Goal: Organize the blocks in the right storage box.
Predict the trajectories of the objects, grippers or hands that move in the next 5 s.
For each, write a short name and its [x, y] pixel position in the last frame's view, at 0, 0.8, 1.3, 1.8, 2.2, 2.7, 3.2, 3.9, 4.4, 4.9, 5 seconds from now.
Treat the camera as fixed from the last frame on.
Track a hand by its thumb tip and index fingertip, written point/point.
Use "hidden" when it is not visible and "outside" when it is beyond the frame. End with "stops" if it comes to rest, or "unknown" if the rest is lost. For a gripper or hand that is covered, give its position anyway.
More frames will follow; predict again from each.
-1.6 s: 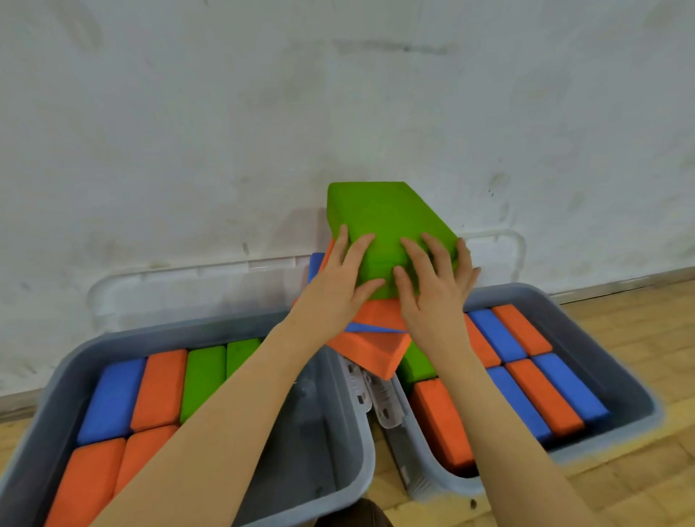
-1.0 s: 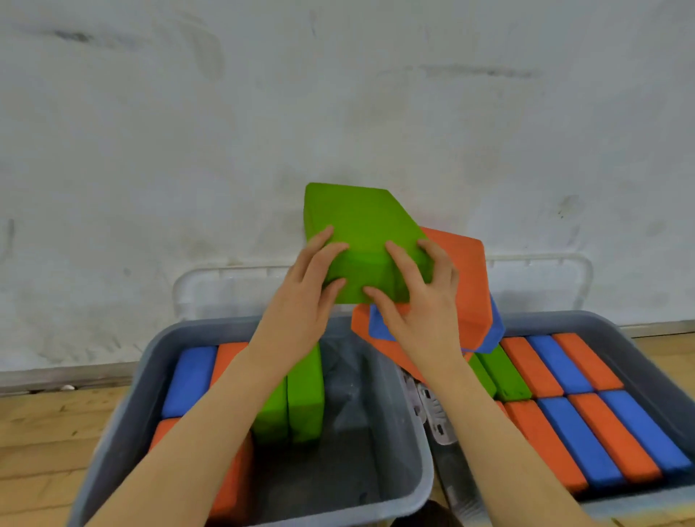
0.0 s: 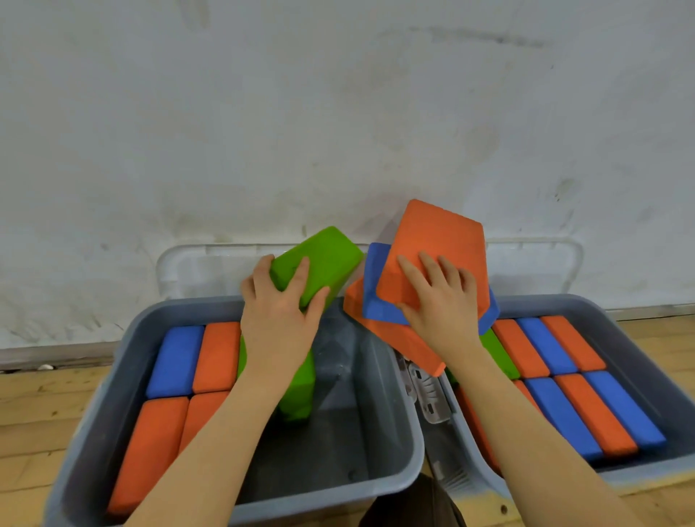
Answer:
green foam block: [318, 266] [146, 328] [159, 350] [199, 369] [278, 423] [242, 427] [249, 439] stops
orange foam block: [437, 259] [225, 304] [234, 319] [274, 346] [355, 401] [316, 420] [306, 421] [299, 429] stops
left hand: [323, 290]/[305, 266] [172, 325]/[146, 311] [195, 324]/[177, 291] [223, 318]/[202, 285] [287, 350]/[263, 321] [263, 381]/[240, 346] [255, 472]/[255, 444] [261, 408]/[254, 385] [265, 390]/[256, 369] [302, 339]/[299, 320] [334, 326]/[329, 306]
right hand: [402, 302]/[407, 259] [238, 282]/[250, 242] [242, 315]/[239, 267] [262, 325]/[266, 272] [327, 368]/[333, 318] [300, 384]/[307, 336] [291, 421]/[298, 374] [294, 401]/[300, 374] [285, 386]/[291, 358] [353, 326]/[355, 303] [383, 314]/[388, 290]

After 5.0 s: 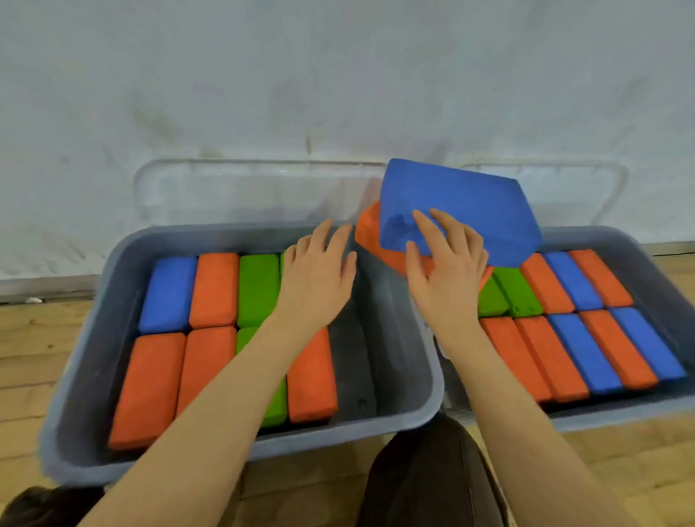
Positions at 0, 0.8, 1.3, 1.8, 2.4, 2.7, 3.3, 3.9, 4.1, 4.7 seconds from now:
blue foam block: [459, 213] [431, 187] [301, 172] [278, 223] [298, 211] [293, 194] [207, 254] [255, 230] [310, 212] [329, 216]
orange foam block: [407, 250] [407, 250] [407, 250] [407, 250] [433, 239] [363, 167] [260, 235] [317, 223] [386, 262] [378, 345]
left hand: [351, 255]/[343, 232] [402, 220]/[395, 180] [269, 224]/[261, 179] [290, 224]/[281, 198] [330, 208]/[323, 169] [321, 194]/[308, 152] [229, 282]/[196, 213] [271, 254]/[247, 186] [329, 246]/[314, 180] [345, 256]/[341, 201]
right hand: [412, 241]/[418, 213] [431, 229]/[448, 199] [307, 230]/[325, 189] [331, 240]/[342, 213] [368, 232]/[372, 210] [370, 172]/[382, 139] [252, 268]/[264, 198] [316, 266]/[309, 195] [376, 296]/[384, 229] [373, 389]/[379, 332]

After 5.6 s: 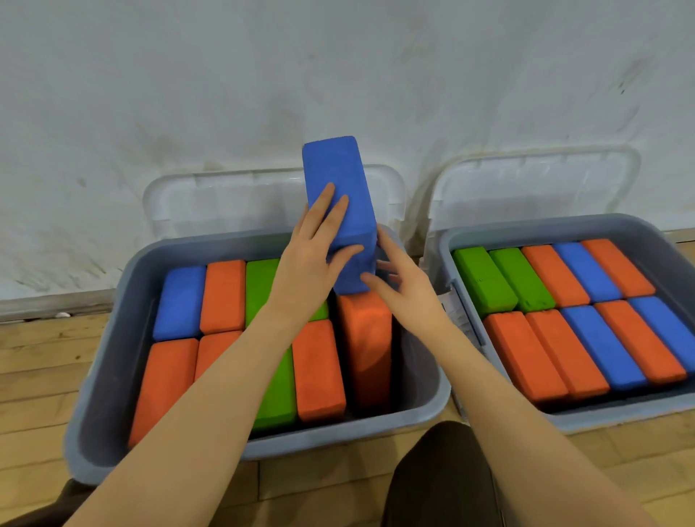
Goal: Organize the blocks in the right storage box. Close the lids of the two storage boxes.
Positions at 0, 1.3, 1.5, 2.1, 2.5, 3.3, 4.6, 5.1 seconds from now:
blue foam block: [341, 212] [343, 252] [345, 267] [348, 281] [340, 285] stops
orange foam block: [367, 342] [357, 358] [358, 358] [359, 360] [365, 366] [371, 364] stops
white plastic box lid: [271, 204] [271, 204] [271, 204] [271, 204] [271, 204] [271, 204] [238, 185] [242, 191]
left hand: [358, 245]/[343, 196] [357, 282]/[349, 246] [353, 294]/[349, 273] [343, 315]/[346, 292] [320, 312]/[314, 289] [298, 280]/[293, 264] [193, 152]/[197, 151] [161, 182]/[167, 163]
right hand: [363, 275]/[376, 227] [347, 384]/[349, 334] [348, 383]/[350, 333] [346, 385]/[349, 334] [351, 322]/[355, 297] [317, 278]/[321, 262] [250, 157]/[253, 151] [236, 175]/[243, 168]

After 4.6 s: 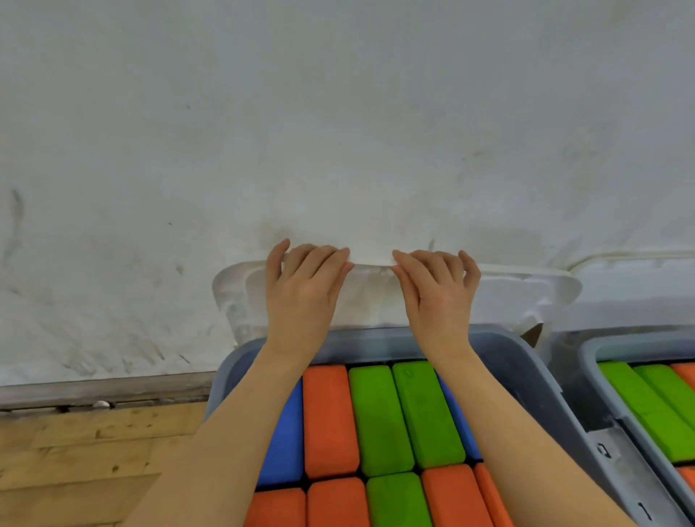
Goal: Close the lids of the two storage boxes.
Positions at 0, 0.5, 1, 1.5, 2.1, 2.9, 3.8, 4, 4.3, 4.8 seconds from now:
white plastic box lid: [391, 296] [454, 330] [483, 454] [398, 494] [405, 515] [424, 497] [409, 502] stops
left hand: [341, 254]/[339, 251] [370, 324]/[361, 290] outside/[382, 485] outside outside outside/[184, 482] outside/[185, 494] outside/[203, 511] outside/[400, 481] [584, 445]/[554, 401]
right hand: [402, 262]/[400, 252] [454, 312]/[453, 298] outside/[484, 466] outside outside outside/[256, 487] outside/[259, 477] outside/[300, 489] [537, 512]/[524, 470] [610, 435]/[590, 387]

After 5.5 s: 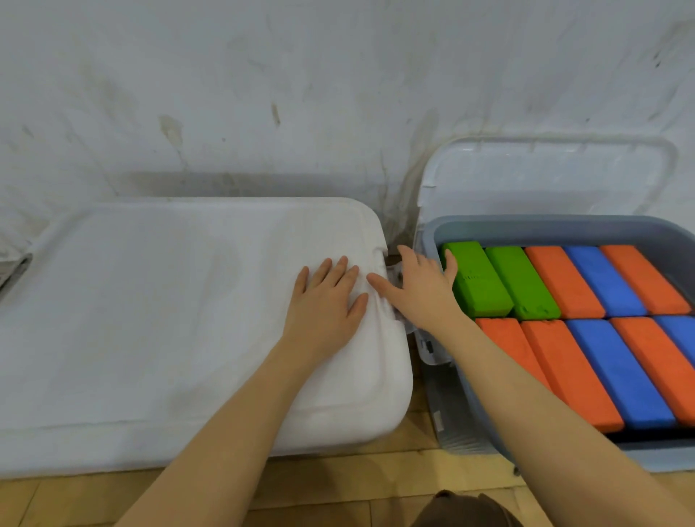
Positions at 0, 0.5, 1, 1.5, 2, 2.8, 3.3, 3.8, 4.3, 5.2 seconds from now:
white plastic box lid: [545, 179] [545, 179] [545, 179] [545, 179] [545, 179] [571, 180] [586, 200] [586, 275] [602, 319] [608, 329]
left hand: [363, 289]/[354, 256] [358, 297]/[354, 263] [361, 301]/[355, 267] [420, 241]/[417, 223] [479, 170]/[458, 129] [522, 112]/[517, 105] [571, 179]/[558, 160] [562, 386]/[532, 345] [563, 463]/[537, 428] [485, 304]/[447, 252]
right hand: [370, 270]/[399, 244] [368, 284]/[388, 252] [373, 280]/[377, 271] [458, 233]/[454, 217] [499, 170]/[518, 128] [571, 123]/[560, 117] [624, 194]/[617, 161] [601, 380]/[586, 338] [610, 458]/[593, 422] [486, 305]/[484, 276]

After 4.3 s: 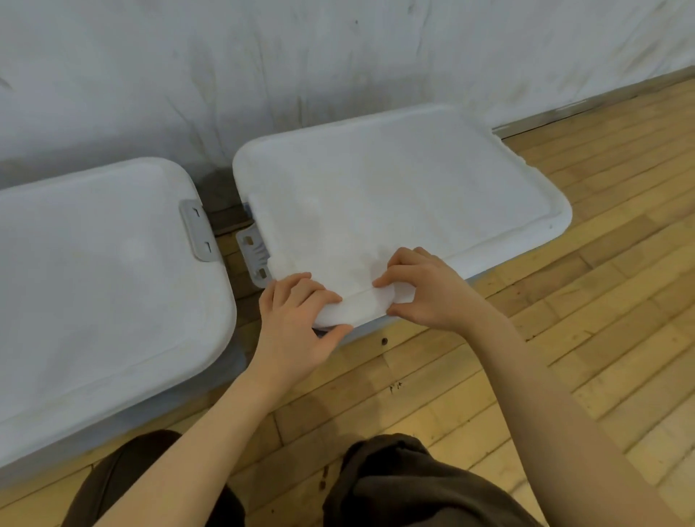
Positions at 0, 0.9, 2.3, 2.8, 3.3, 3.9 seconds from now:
left hand: [347, 322]/[336, 304] [277, 222]/[249, 185] [284, 238]/[256, 211] [450, 151]/[437, 135] [499, 165]/[476, 144] [496, 172]/[477, 148]
right hand: [387, 305]/[373, 284] [291, 223]/[290, 197] [321, 216]/[311, 202] [495, 141]/[485, 134] [505, 156]/[501, 158] [508, 162]/[507, 139]

